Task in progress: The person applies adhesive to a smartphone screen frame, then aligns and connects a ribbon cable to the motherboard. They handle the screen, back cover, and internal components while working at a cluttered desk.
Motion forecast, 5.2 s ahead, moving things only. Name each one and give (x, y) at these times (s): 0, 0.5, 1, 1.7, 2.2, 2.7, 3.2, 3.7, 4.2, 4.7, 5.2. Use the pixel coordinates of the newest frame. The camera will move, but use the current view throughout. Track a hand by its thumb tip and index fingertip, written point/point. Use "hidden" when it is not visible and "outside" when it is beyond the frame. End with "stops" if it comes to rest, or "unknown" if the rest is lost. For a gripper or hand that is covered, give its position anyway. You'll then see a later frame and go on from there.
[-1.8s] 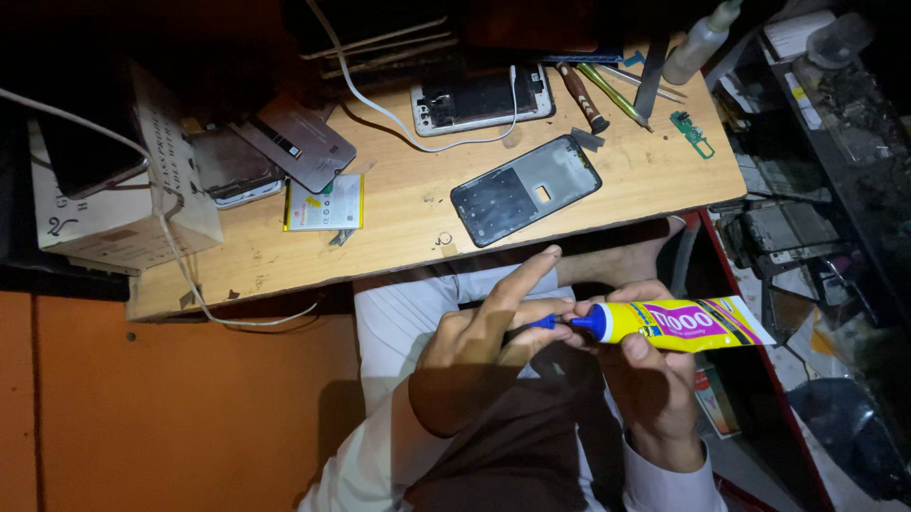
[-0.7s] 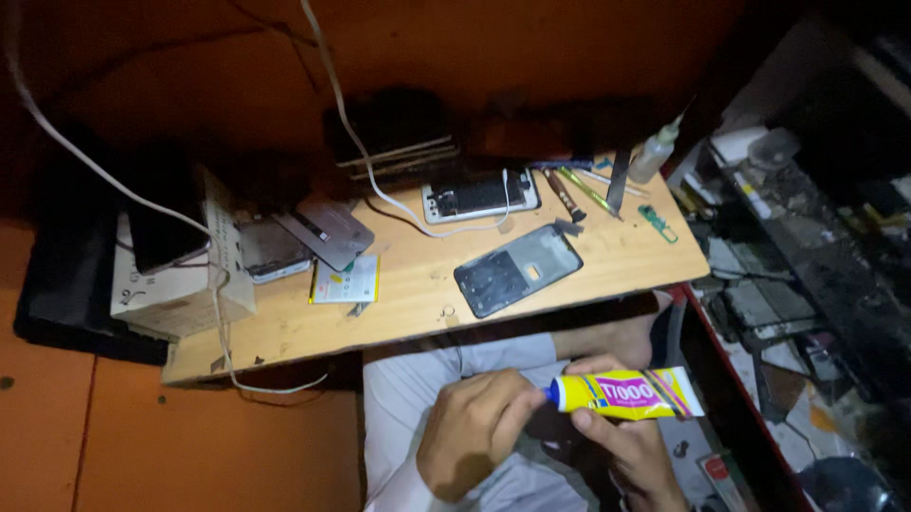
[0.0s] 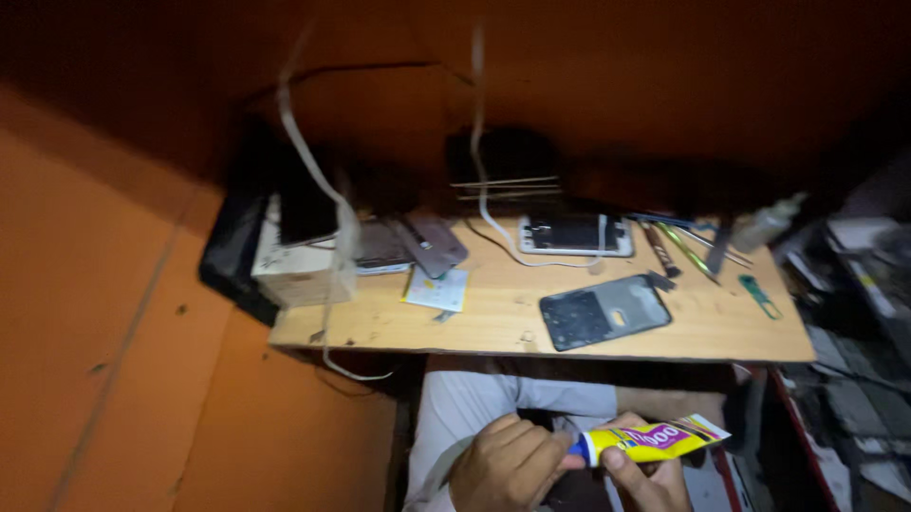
yellow T7000 glue tube: (648, 441) (386, 272) (384, 264) stops
red-backed phone screen with ribbon cable: hidden hidden hidden (642, 188) (630, 410) (599, 413) (593, 419) (613, 458) (606, 466) (607, 477) outside
left hand: (573, 463)/(561, 440) (387, 326)/(375, 332) (434, 367)/(414, 359) (504, 415)/(495, 401) (585, 409)/(584, 360) (565, 425)/(553, 382) (562, 440)/(550, 403) (613, 461)/(611, 412) (624, 461)/(616, 436) (611, 468)/(596, 422) outside/(582, 488)
right hand: (610, 454)/(603, 431) (607, 441)/(597, 434) (669, 227)/(691, 222) (666, 222)/(699, 176) (728, 457)/(752, 348) (711, 430)/(690, 417) (693, 430)/(690, 417) (650, 458)/(653, 441) (637, 473)/(666, 429) (630, 488)/(661, 426) outside/(657, 511)

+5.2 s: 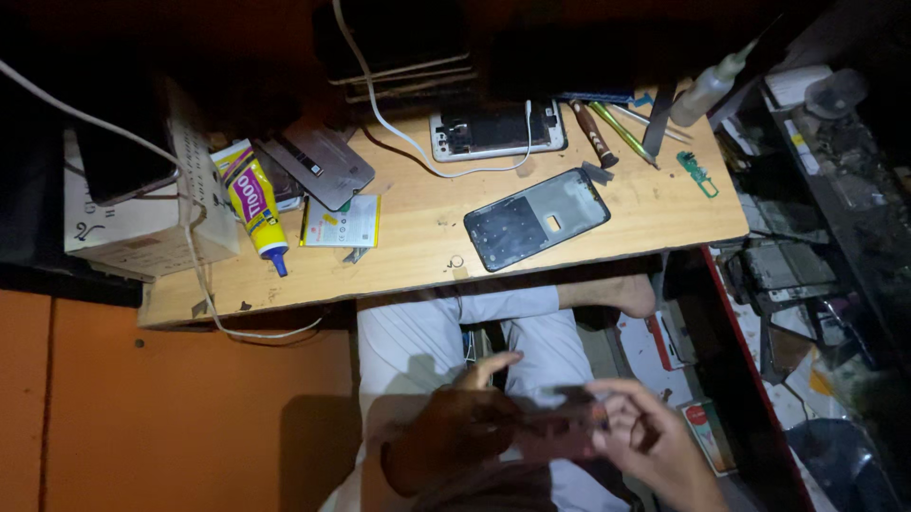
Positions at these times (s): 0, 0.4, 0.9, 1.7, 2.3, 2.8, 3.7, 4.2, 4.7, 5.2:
red-backed phone screen with ribbon cable: (548, 432) (567, 466) (698, 320) (726, 311) (719, 318) (675, 355) (634, 376) (653, 385) (793, 413) (733, 283)
black and grey phone frame: (537, 219) (537, 219) (537, 219) (506, 272) (488, 227) (500, 219) stops
left hand: (514, 435)/(521, 395) (540, 459)/(579, 406) (516, 274)/(468, 180) (466, 262)/(462, 181) (459, 259)/(424, 170) (492, 264)/(478, 213) (611, 303)/(618, 281) (604, 315)/(593, 297) (642, 422)/(636, 412) (535, 344)/(530, 334)
right hand: (603, 441)/(594, 395) (620, 475)/(568, 454) (742, 393)/(663, 323) (769, 388)/(697, 288) (768, 387)/(695, 296) (735, 424)/(661, 324) (709, 447)/(606, 354) (704, 414)/(625, 362) (869, 492)/(720, 387) (768, 347)/(698, 276)

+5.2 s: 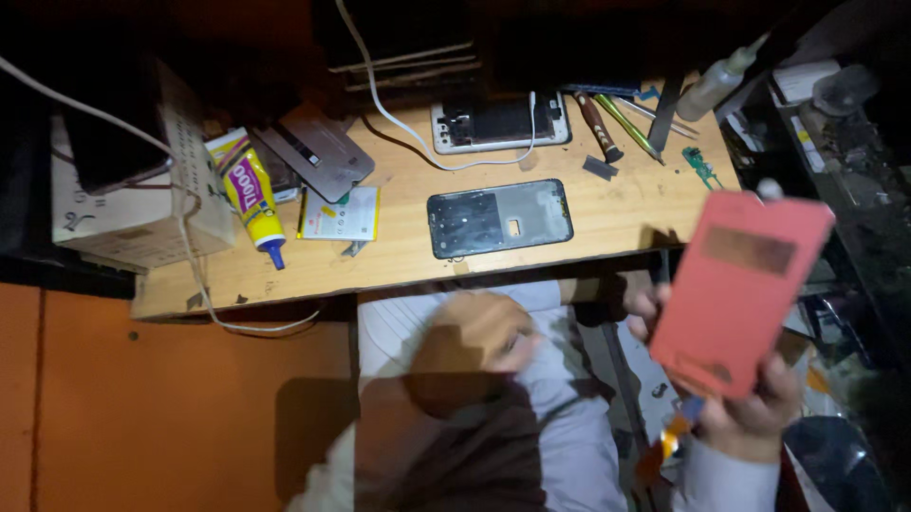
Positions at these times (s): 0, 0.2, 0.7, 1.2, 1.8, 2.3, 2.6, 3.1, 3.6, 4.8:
red-backed phone screen with ribbon cable: (740, 293) (697, 218) (686, 190) (702, 311) (708, 286) (732, 291) (712, 316) (597, 306) (557, 302) (777, 313)
black and grey phone frame: (500, 218) (500, 218) (505, 234) (477, 295) (505, 286) (516, 304) (508, 300) (540, 313) (536, 307) (499, 298)
left hand: (534, 343)/(530, 333) (475, 292)/(443, 222) (468, 275)/(407, 163) (384, 292)/(451, 200) (394, 241)/(487, 195) (409, 259)/(498, 207) (412, 264)/(488, 209) (515, 315)/(537, 225) (559, 314)/(547, 230) (456, 282)/(481, 213)
right hand: (771, 361)/(704, 283) (734, 272)/(664, 208) (735, 234)/(662, 177) (782, 376)/(695, 298) (670, 365)/(708, 297) (690, 360)/(729, 304) (661, 397)/(708, 338) (583, 383)/(614, 305) (553, 382)/(571, 306) (714, 380)/(779, 311)

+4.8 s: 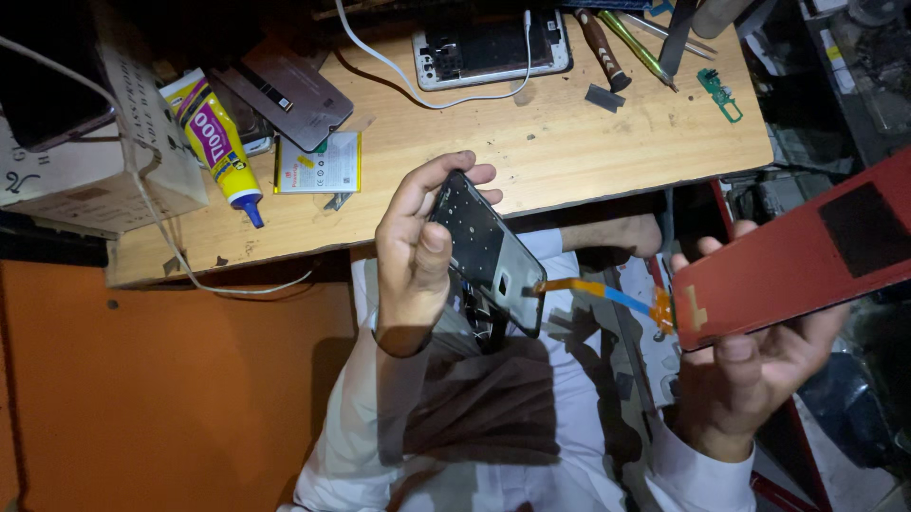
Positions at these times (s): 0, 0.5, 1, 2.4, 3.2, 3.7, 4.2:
red-backed phone screen with ribbon cable: (800, 253) (721, 257) (745, 263) (644, 401) (534, 449) stops
black and grey phone frame: (488, 253) (493, 252) (498, 244) (492, 151) stops
left hand: (436, 239)/(466, 159) (433, 245)/(473, 161) (431, 245)/(458, 157) (554, 307)/(561, 276) (550, 401)/(554, 361) (537, 376)/(542, 349) (539, 368)/(540, 336)
right hand: (726, 330)/(800, 251) (654, 342)/(702, 268) (667, 339)/(733, 268) (667, 392)/(703, 368) (560, 368)/(560, 328) (558, 379)/(558, 342) (554, 353)/(561, 332)

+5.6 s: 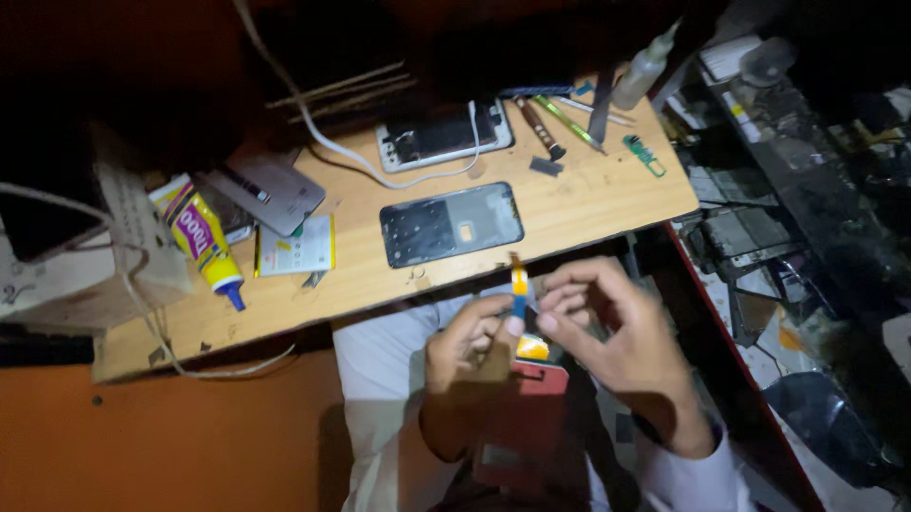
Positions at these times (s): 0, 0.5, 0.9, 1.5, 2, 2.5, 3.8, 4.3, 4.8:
red-backed phone screen with ribbon cable: (521, 420) (578, 306) (573, 263) (517, 245) (508, 245) stops
black and grey phone frame: (451, 225) (451, 225) (444, 215) (426, 200) stops
small grey rectangular strip: (545, 166) (545, 166) (545, 166) (545, 166) (530, 163) (675, 212) (629, 219) stops
left hand: (515, 322)/(516, 299) (541, 254)/(523, 215) (449, 255)/(411, 173) (531, 287)/(524, 238) (522, 288)/(515, 246) (609, 283)/(613, 214) (610, 271)/(618, 207) stops
right hand: (542, 326)/(547, 287) (619, 297)/(622, 274) (621, 249)/(620, 241) (616, 221)/(634, 223) (531, 166)/(541, 154) (683, 211)/(693, 191) (641, 220)/(643, 209) stops

